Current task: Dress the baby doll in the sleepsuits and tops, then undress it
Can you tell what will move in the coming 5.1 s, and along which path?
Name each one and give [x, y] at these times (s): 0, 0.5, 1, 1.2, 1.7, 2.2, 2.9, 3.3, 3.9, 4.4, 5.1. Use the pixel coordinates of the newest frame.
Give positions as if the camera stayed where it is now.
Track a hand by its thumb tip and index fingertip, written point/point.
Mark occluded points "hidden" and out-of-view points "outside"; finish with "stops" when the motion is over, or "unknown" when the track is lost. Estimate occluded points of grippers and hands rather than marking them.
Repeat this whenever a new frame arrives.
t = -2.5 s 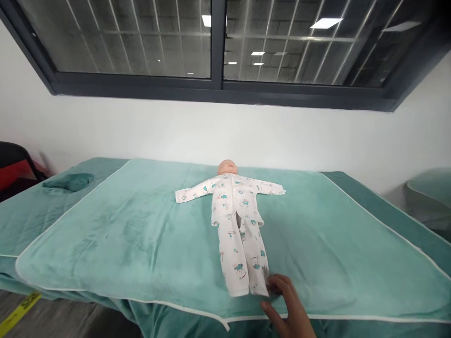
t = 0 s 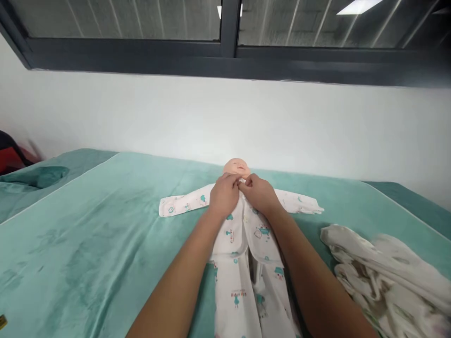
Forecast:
white baby top with teal print: [243, 223] [245, 221] [246, 222] [246, 223] [246, 224] [246, 225] [208, 230] [205, 225] [208, 225] [204, 228] [210, 234]
left hand: [234, 184]/[243, 179] [241, 188]/[248, 185] [245, 196]/[248, 197] [248, 197]/[246, 199] [247, 222]/[252, 217] [250, 212]/[236, 216] [200, 199]/[203, 191] [202, 195]/[204, 192] [195, 196]/[198, 191] [190, 200]/[178, 177] [213, 193]/[215, 185]
right hand: [241, 184]/[247, 188] [254, 185]/[253, 178] [252, 195]/[253, 196] [253, 191]/[254, 197] [251, 218]/[256, 218] [259, 202]/[267, 218] [270, 195]/[267, 197] [212, 197]/[216, 194] [222, 195]/[217, 188] [224, 189]/[219, 181] [279, 204]/[274, 192]

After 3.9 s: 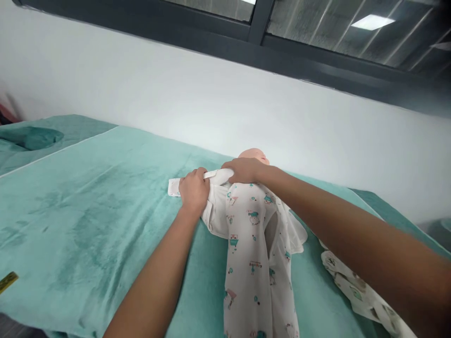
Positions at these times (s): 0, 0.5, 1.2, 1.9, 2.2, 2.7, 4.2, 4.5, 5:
baby doll: [250, 192] [253, 192] [250, 189] [244, 184] [237, 180] [228, 194] [237, 197] stops
white baby top with teal print: [215, 207] [214, 207] [216, 214] [295, 215] [290, 212] [282, 211] [298, 223] stops
white baby pants with teal print: [259, 263] [259, 263] [259, 263] [259, 263] [259, 263] [259, 263] [252, 282] [251, 300] [258, 318]
left hand: [203, 178]/[206, 175] [200, 181]/[191, 157] [223, 177]/[224, 171] [273, 193]/[273, 187] [262, 182]/[263, 177] [253, 178]/[254, 172] [231, 212]/[219, 216] [226, 246]/[215, 247] [226, 293]/[221, 294]
right hand: [229, 180]/[225, 174] [233, 175]/[227, 168] [279, 196]/[274, 185] [290, 190]/[289, 183] [294, 195]/[292, 186] [298, 198]/[299, 189] [259, 210]/[266, 216] [261, 242]/[271, 247] [276, 281]/[286, 293]

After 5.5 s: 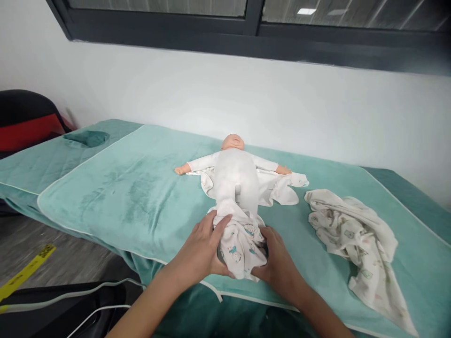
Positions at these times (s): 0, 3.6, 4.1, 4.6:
baby doll: [235, 174] [235, 174] [229, 165] [171, 147]
white baby pants with teal print: [238, 239] [183, 211] stops
right hand: [257, 265]/[254, 235] [268, 167]/[269, 164] [225, 142]/[227, 149] [183, 129]/[187, 137]

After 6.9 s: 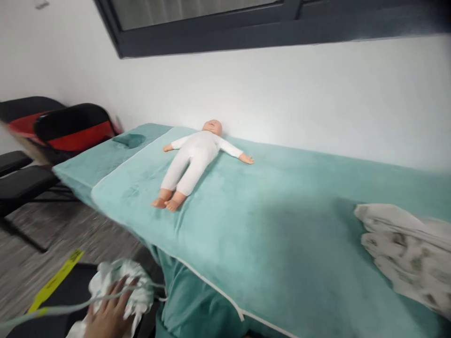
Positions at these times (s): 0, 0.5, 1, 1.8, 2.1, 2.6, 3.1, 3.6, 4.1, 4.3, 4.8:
cream baby top with faint print: [402, 233] [402, 233] [412, 196] [313, 188] [294, 192] [261, 196] [278, 189] [304, 210] [305, 221] [302, 221] [298, 213]
cream baby pants with faint print: [419, 272] [419, 272] outside outside outside stops

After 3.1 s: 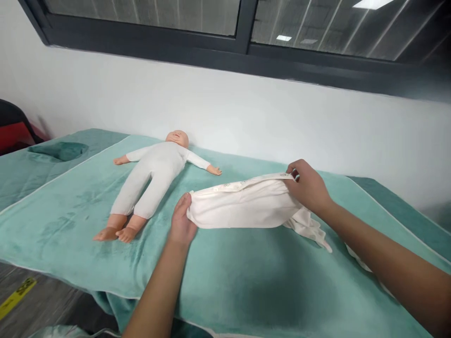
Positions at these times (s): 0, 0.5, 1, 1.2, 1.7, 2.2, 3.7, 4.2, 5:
cream baby top with faint print: [247, 204] [268, 223] [263, 237] [261, 237] [258, 229] [271, 229] [273, 230] [243, 229] [242, 210]
left hand: [189, 193]/[193, 196] [250, 207]/[252, 198] [235, 187]/[239, 177] [232, 188]/[234, 180] [236, 191]/[242, 188] [236, 183]/[252, 171] [204, 174]/[205, 163] [228, 206]/[229, 204] [224, 190]/[224, 177]
right hand: [285, 180]/[286, 175] [271, 193]/[276, 190] [262, 202]/[280, 214] [271, 191]/[271, 200] [277, 188]/[263, 182] [307, 188]/[294, 186] [334, 205]/[324, 206] [253, 213]/[253, 201] [256, 195]/[261, 182]

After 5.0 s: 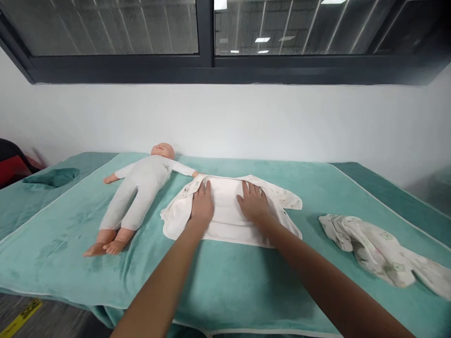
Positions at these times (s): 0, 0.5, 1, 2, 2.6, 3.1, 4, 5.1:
left hand: [208, 195]/[208, 182] [213, 196]/[210, 186] [217, 194]/[214, 185] [216, 199]/[214, 192] [192, 247]/[204, 235] [193, 246]/[202, 241] [193, 248]/[199, 249] [164, 211]/[165, 201]
right hand: [240, 195]/[244, 181] [239, 194]/[243, 185] [239, 193]/[243, 186] [232, 201]/[236, 190] [257, 245]/[256, 234] [265, 238]/[263, 241] [266, 235]/[271, 242] [295, 203]/[298, 196]

